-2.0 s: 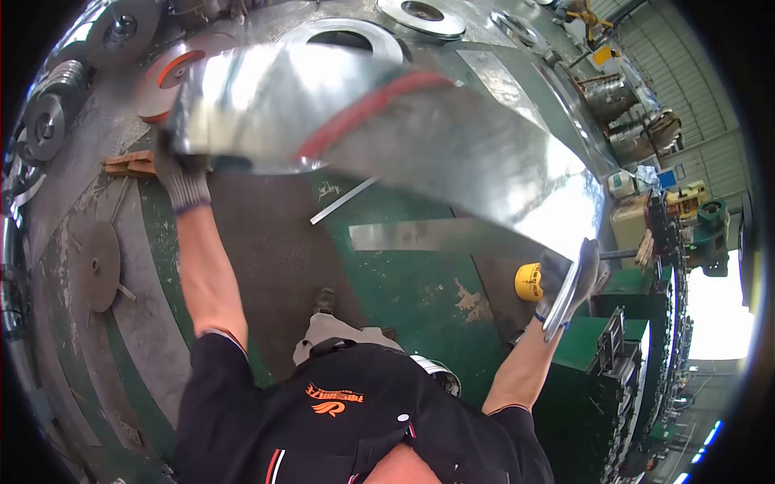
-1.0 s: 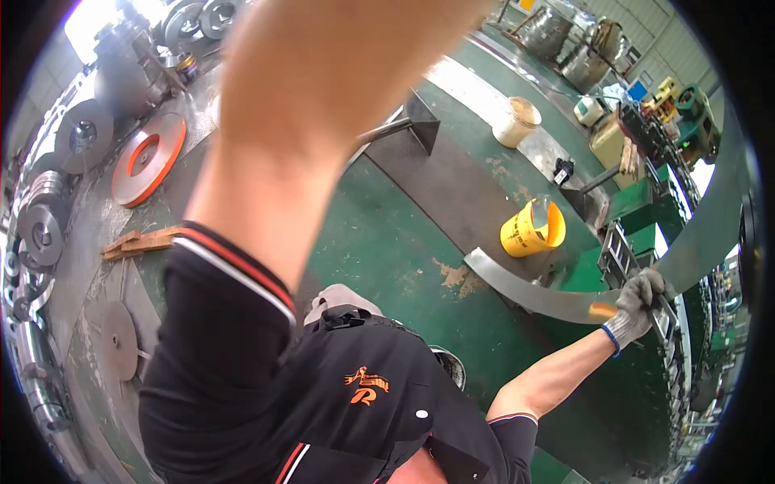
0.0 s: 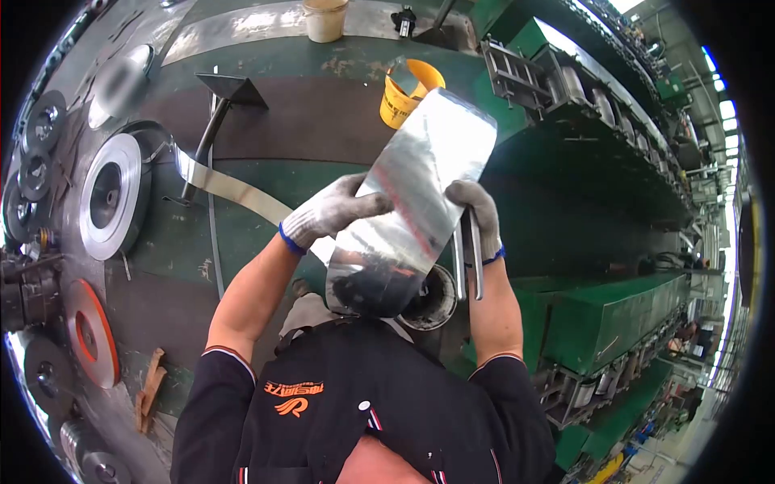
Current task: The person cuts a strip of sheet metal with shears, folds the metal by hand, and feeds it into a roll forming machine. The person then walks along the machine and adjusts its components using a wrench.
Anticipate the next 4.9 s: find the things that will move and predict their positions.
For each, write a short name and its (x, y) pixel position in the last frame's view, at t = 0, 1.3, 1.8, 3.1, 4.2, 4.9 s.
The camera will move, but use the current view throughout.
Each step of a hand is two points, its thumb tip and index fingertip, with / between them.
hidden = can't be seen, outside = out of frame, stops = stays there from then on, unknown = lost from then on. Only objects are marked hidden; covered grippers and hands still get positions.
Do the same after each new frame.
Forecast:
long shiny sheet metal strip: (412, 194) (347, 35) (356, 4) (370, 16) (400, 49) (388, 59)
large steel shears: (466, 248) (442, 9) (528, 54) outside (520, 38) (505, 38)
left hand: (393, 204)/(393, 173) outside outside (320, 9)/(341, 18) (387, 45)/(393, 49) (371, 52)/(382, 59)
right hand: (461, 187)/(432, 166) outside/(409, 5) (526, 71)/(534, 73) (425, 4)/(426, 5) (517, 58)/(529, 49) (499, 65)/(492, 69)

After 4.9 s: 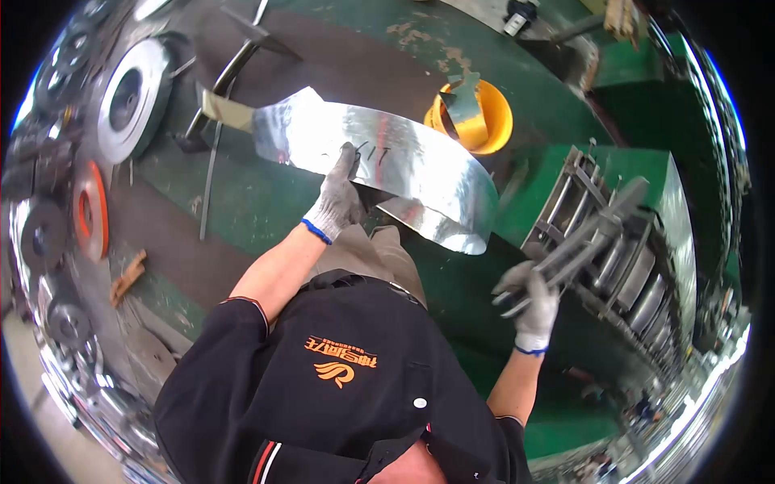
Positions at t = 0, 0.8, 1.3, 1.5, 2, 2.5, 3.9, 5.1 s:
long shiny sheet metal strip: (378, 157) (383, 138) (387, 146) (389, 146) (389, 146) (385, 146) (412, 181) (467, 394)
large steel shears: (581, 242) (367, 228) (366, 200) (362, 198) (362, 193) (360, 199) (372, 180) (588, 244)
short sheet metal offcut: hidden hidden hidden hidden hidden hidden (338, 119) (527, 193)
left hand: (350, 143)/(376, 144) (373, 126)/(375, 162) (375, 130)/(379, 161) (374, 128)/(378, 154) (369, 133)/(371, 155) (370, 136)/(368, 166) (365, 145)/(364, 164) (545, 305)/(554, 311)
right hand: (530, 272)/(525, 255) (328, 288)/(342, 265) (321, 243)/(321, 230) (313, 238)/(317, 228) (329, 222)/(325, 223) (330, 232)/(329, 219) (352, 195)/(341, 202) (446, 225)/(465, 221)

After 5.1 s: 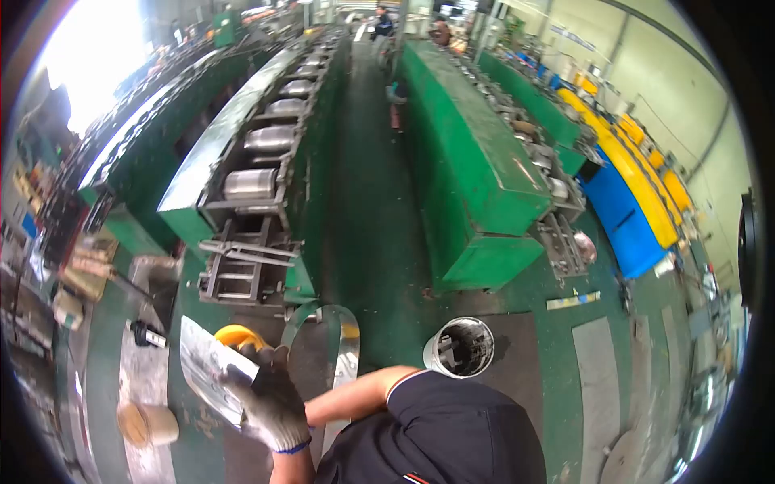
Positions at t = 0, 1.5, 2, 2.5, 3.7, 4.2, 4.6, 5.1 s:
short sheet metal offcut: (216, 369) (393, 326) (418, 288) (402, 260) (413, 264) (404, 316) (411, 349) (440, 355)
left hand: (220, 378)/(234, 347) (369, 299)/(360, 316) (380, 272)/(378, 270) (368, 259)/(369, 261) (389, 248)/(381, 249) (381, 317)/(369, 330) (398, 304)/(393, 318) (425, 352)/(414, 321)
right hand: (287, 378)/(277, 367) (409, 291)/(399, 267) (436, 227)/(416, 234) (420, 255)/(417, 249) (404, 296)/(398, 296) (424, 347)/(419, 333) (414, 307)/(418, 315) (454, 298)/(444, 306)

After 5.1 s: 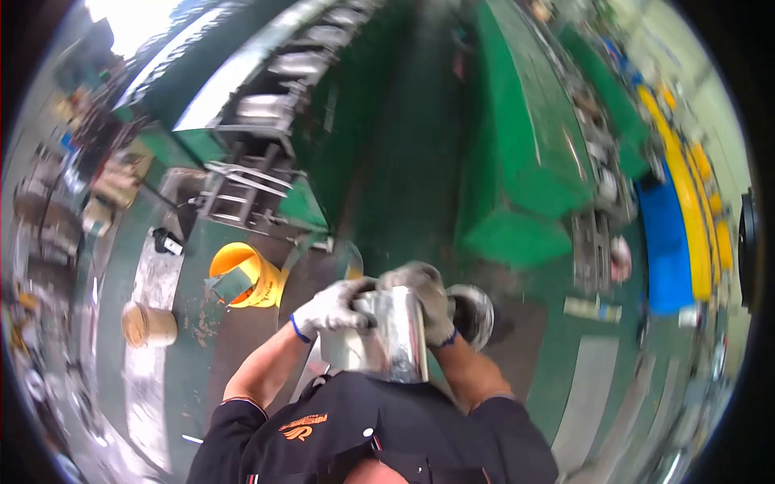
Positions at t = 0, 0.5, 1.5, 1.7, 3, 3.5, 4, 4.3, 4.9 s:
long shiny sheet metal strip: (339, 252) (339, 252) (339, 252) (339, 252) (220, 372) (220, 332) (251, 223) (205, 140) (220, 197)
short sheet metal offcut: (381, 335) (371, 321) (438, 301) hidden hidden hidden hidden hidden hidden
left hand: (370, 325)/(378, 286) (366, 317)/(341, 305) (283, 385)/(287, 388) (287, 391)/(291, 395) (222, 354)/(227, 350) (97, 273)/(68, 272) (131, 137)/(115, 136) (178, 196)/(184, 199) (179, 240)/(188, 245)
right hand: (409, 278)/(397, 283) (397, 325)/(400, 324) (406, 322)/(417, 322) (375, 310)/(383, 303) (230, 302)/(232, 311) (170, 269)/(175, 278) (197, 144)/(198, 137) (200, 156)/(201, 154) (208, 225)/(216, 226)

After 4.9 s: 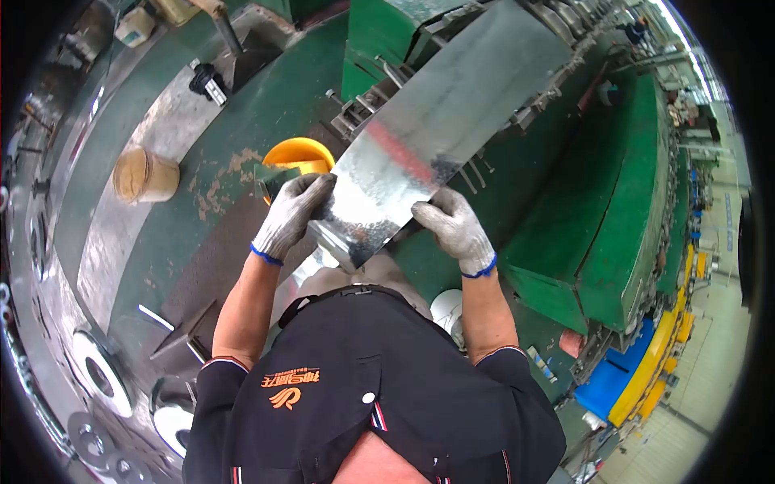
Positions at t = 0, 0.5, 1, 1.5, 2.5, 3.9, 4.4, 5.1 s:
long shiny sheet metal strip: (412, 145) (399, 117) (375, 113) (334, 171) (358, 167) (386, 94) (336, 129) (328, 176)
large steel shears: (432, 125) (432, 125) (432, 125) (437, 153) (457, 187) (376, 127) (419, 152) (396, 180)
left hand: (330, 178)/(335, 189) (369, 119)/(356, 136) (356, 107)/(345, 125) (318, 173)/(309, 185) (346, 170)/(331, 184) (352, 111)/(348, 117) (317, 136)/(309, 139) (311, 179)/(300, 185)
right hand: (416, 209)/(411, 202) (378, 203)/(367, 202) (457, 174)/(469, 136) (442, 215)/(434, 203) (445, 252)/(440, 242) (427, 206)/(412, 182) (435, 236)/(425, 214) (416, 258)/(406, 239)

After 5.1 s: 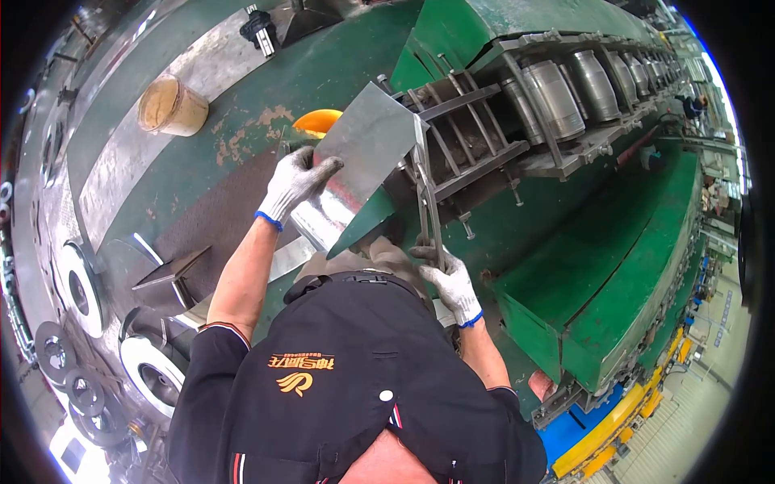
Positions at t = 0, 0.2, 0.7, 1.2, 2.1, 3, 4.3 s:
long shiny sheet metal strip: (357, 163) (345, 166) (307, 185) (300, 204) (302, 227) (304, 246) (263, 218)
large steel shears: (425, 188) (409, 189) (363, 206) (367, 218) (358, 222) (358, 234) (490, 133)
left hand: (339, 163)/(326, 165) (324, 173)/(316, 178) (293, 160)/(290, 168) (303, 175)/(290, 173) (309, 208)/(300, 193) (297, 240)/(297, 219) (222, 182)/(222, 181)
right hand: (422, 271)/(417, 248) (406, 267)/(408, 239) (378, 266)/(375, 249) (387, 274)/(380, 245) (376, 267)/(374, 255) (394, 265)/(393, 244) (472, 191)/(483, 184)

